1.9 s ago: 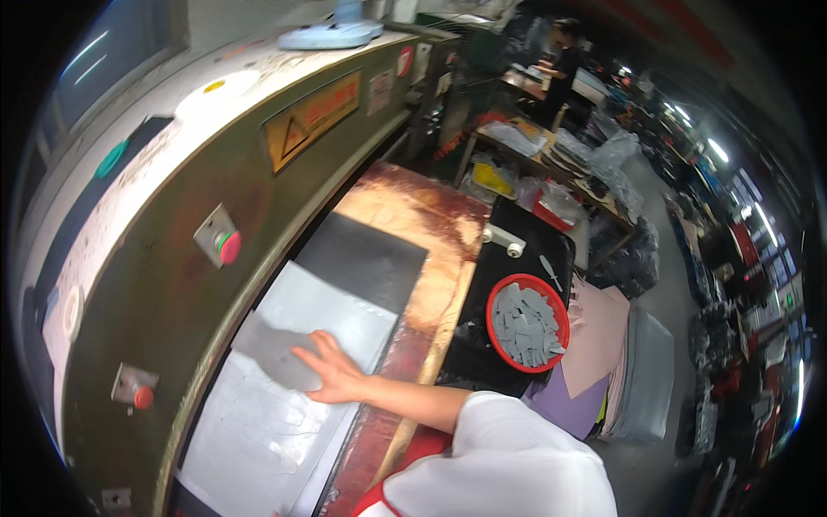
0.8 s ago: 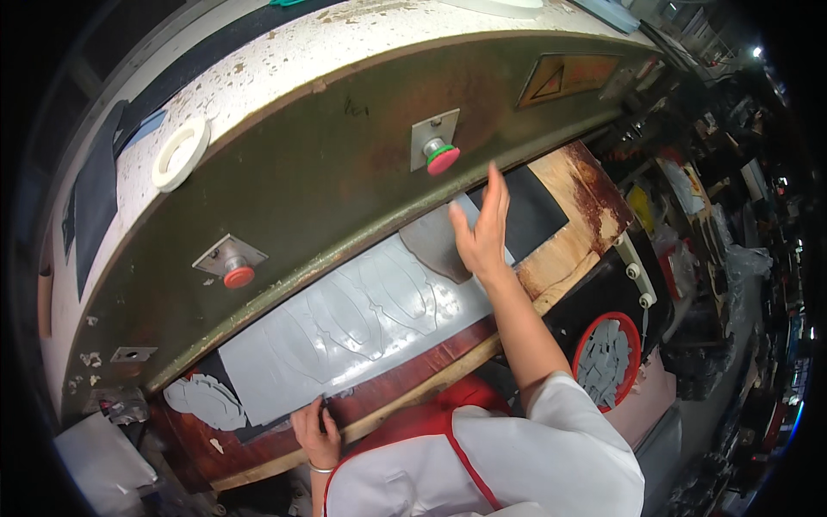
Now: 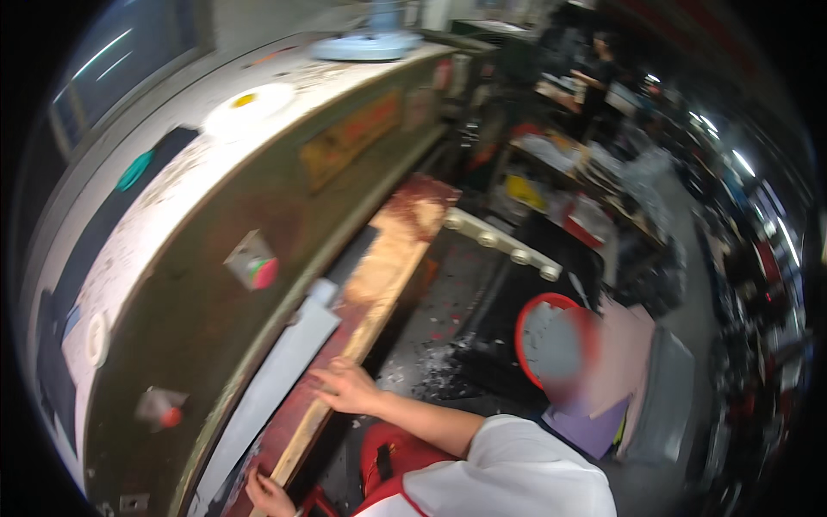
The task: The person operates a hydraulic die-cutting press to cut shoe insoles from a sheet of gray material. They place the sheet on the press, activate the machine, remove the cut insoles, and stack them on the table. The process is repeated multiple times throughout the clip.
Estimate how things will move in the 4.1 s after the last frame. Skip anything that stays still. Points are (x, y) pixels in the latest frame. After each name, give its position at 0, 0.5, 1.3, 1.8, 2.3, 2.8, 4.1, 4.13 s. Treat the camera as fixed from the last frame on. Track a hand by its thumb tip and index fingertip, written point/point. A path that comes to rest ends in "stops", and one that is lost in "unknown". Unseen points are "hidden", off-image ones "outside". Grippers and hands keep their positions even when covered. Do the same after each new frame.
sole-shaped cutting die: (315, 328) (315, 328) (423, 312) (467, 314) stops
large gray material sheet: (265, 394) (289, 410) (339, 431) (356, 436) (355, 441) (369, 449) (343, 448) (342, 447)
bunch of gray cut insoles: hidden hidden hidden (431, 399) (343, 389) (180, 389) (397, 484) (393, 481)
red-brown sliding press table: (323, 368) (364, 363) (433, 485) stops
left hand: (260, 475)/(251, 466) (315, 502)/(310, 496) (391, 487)/(368, 470) (441, 441)/(429, 416) (335, 398)/(329, 391) (159, 418)/(158, 392) (408, 498)/(414, 484) (418, 503)/(423, 488)
right hand: (321, 392)/(319, 373) (353, 399)/(358, 386) (450, 348)/(441, 308) (470, 394)/(448, 360) (476, 402)/(468, 394) (497, 409)/(481, 397) (456, 486)/(437, 463) (454, 487)/(434, 466)

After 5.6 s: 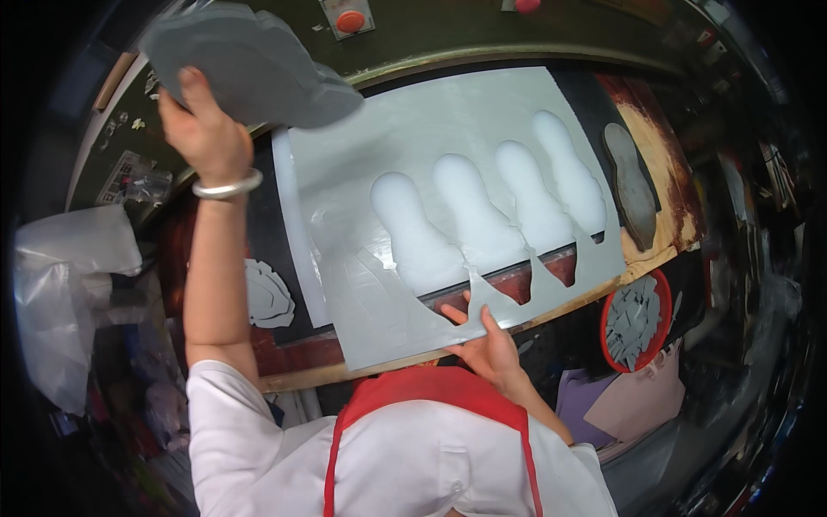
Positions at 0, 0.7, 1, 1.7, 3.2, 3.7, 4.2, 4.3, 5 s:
sole-shaped cutting die: (631, 187) (631, 187) (631, 187) (631, 187) (631, 187) (631, 187) (626, 183) (628, 183) (373, 192)
large gray material sheet: (452, 200) (429, 200) (437, 189) (417, 182) (444, 188) (481, 187) (439, 192) (437, 189) (433, 181)
bunch of gray cut insoles: (252, 67) (366, 268) (238, 187) (181, 200) (240, 289) stops
left hand: (186, 79)/(201, 69) (370, 318)/(381, 294) (204, 210)/(210, 192) (137, 225)/(139, 210) (358, 327)/(343, 306) (336, 352)/(341, 356) (307, 257)/(292, 251) (316, 252)/(296, 243) (342, 282)/(321, 266)
right hand: (486, 305)/(463, 294) (418, 335)/(397, 310) (444, 336)/(433, 325) (478, 300)/(489, 255) (619, 236)/(633, 227) (619, 298)/(612, 299) (621, 237)/(640, 196) (626, 236)/(642, 196) (386, 267)/(387, 206)

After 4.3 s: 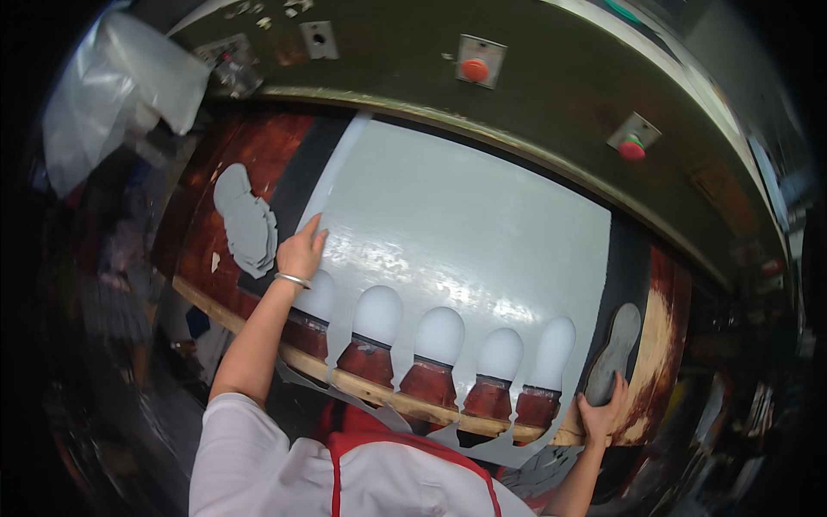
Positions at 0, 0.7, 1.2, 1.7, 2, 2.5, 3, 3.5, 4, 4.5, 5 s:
sole-shaped cutting die: (614, 354) (401, 224) (404, 228) (404, 228) (404, 228) (404, 228) (409, 181) (447, 203) (452, 194) stops
large gray material sheet: (452, 258) (450, 248) (441, 238) (447, 225) (456, 203) (436, 170) (438, 192) (461, 216) (464, 201) (471, 180) (465, 214)
red-brown sliding press table: (426, 390) (426, 390) (407, 366) (435, 294) (402, 236) (348, 193) (324, 258) (393, 282) (421, 221) (430, 214) (418, 244)
left hand: (324, 236)/(315, 217) (326, 274)/(319, 250) (329, 243)/(330, 220) (331, 221)/(322, 226) (363, 201)/(355, 206) (377, 190)/(370, 196) (348, 259)/(343, 264) (333, 266)/(324, 275) (350, 198)/(342, 209) (356, 170)/(347, 182) (331, 215)/(327, 229)
right hand: (583, 398)/(619, 371) (366, 287)/(401, 242) (432, 228)/(482, 204) (638, 199)/(678, 224) (608, 203)/(645, 190) (471, 146)/(516, 103) (385, 221)/(405, 178) (424, 244)/(447, 201) (601, 159)/(615, 167) (603, 234)/(617, 242) (586, 249)/(605, 246)

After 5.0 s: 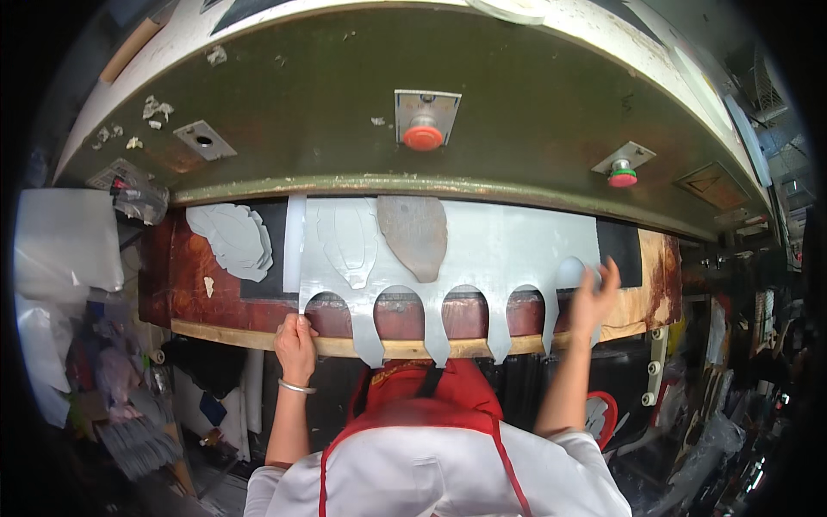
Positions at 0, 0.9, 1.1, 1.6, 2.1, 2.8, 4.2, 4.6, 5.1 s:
sole-shaped cutting die: (413, 233) (475, 265) (473, 254) (475, 222) (475, 222) (496, 299) (533, 246) (533, 246) (544, 328)
large gray material sheet: (446, 258) (438, 294) (442, 280) (429, 241) (442, 246) (430, 314) (442, 249) (448, 287) (434, 321)
red-brown sliding press table: (407, 321) (403, 393) (403, 362) (433, 278) (440, 286) (417, 428) (456, 286) (454, 358) (445, 436)
left hand: (303, 316)/(305, 329) (310, 382)/(315, 387) (303, 347)/(309, 355) (295, 258)/(293, 270) (289, 278)/(297, 289) (296, 399)/(304, 399) (285, 268)/(289, 279) (276, 335)/(286, 343) (293, 397)/(294, 404)
right hand: (586, 270)/(607, 261) (466, 331)/(499, 287) (494, 269)/(555, 223) (582, 187)/(640, 196) (591, 271)/(593, 275) (505, 372)/(529, 312) (591, 255)/(599, 257) (592, 326)/(606, 320) (525, 382)/(570, 326)

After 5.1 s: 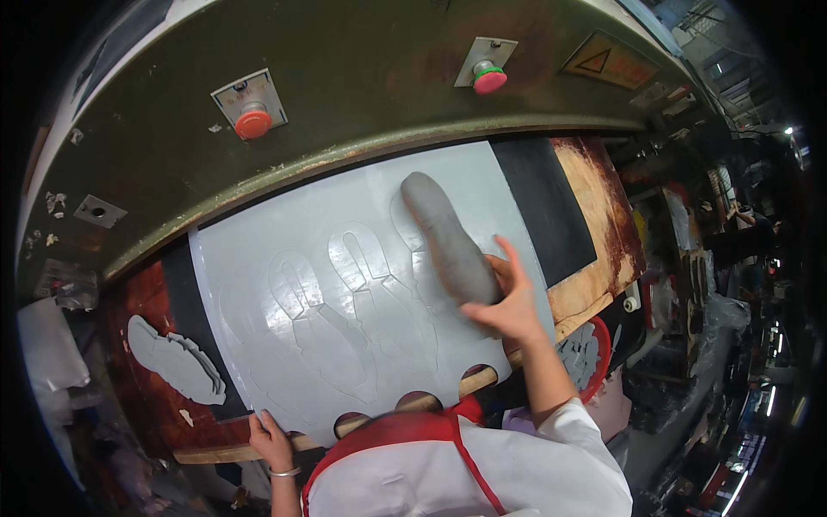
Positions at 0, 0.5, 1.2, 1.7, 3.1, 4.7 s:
sole-shaped cutting die: (451, 243) (487, 207) hidden hidden hidden (593, 275)
large gray material sheet: (368, 291) (363, 288) (288, 229) (267, 224) (315, 369) (461, 343)
red-brown sliding press table: (407, 405) (407, 405) (248, 269) (202, 247) (319, 439) (439, 412)
left hand: (263, 413)/(268, 420) (259, 401)/(262, 403) (238, 230)/(237, 242) (232, 203)/(234, 217) (288, 410)/(289, 415) (413, 126)/(419, 116)
right hand: (464, 311)/(493, 239) (486, 264)/(535, 218) (366, 136)/(369, 91) (291, 292)/(257, 266) (425, 379)/(396, 367) (554, 346)/(565, 321)

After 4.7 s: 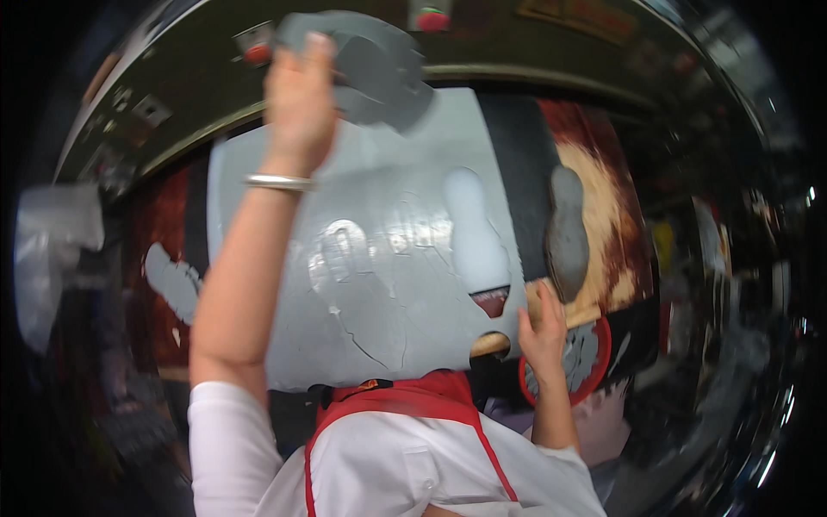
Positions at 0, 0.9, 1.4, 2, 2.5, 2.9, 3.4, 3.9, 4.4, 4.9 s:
large gray material sheet: (375, 239) (361, 227) (369, 253) (349, 264) (325, 281) (324, 268) (299, 277) (292, 272) (251, 274) (228, 261)
bunch of gray cut insoles: (355, 71) (422, 295) (349, 204) (374, 321) (191, 175) (307, 313) (197, 244) (262, 323) (164, 281) (149, 288)
left hand: (325, 50)/(343, 49) (441, 352)/(460, 307) (338, 185)/(340, 175) (383, 368)/(399, 328) (177, 190)/(189, 173) (318, 363)/(336, 337) (185, 250)/(187, 234) (265, 364)/(279, 353) (153, 291)/(156, 278) (156, 292)/(152, 276)
right hand: (522, 314)/(536, 287) (478, 262)/(481, 303) (471, 286)/(478, 299) (424, 289)/(434, 334) (396, 337)/(405, 336) (357, 303)/(369, 343) (353, 326)/(360, 328) (297, 357)/(304, 361) (319, 354)/(317, 354) (359, 338)/(357, 336)

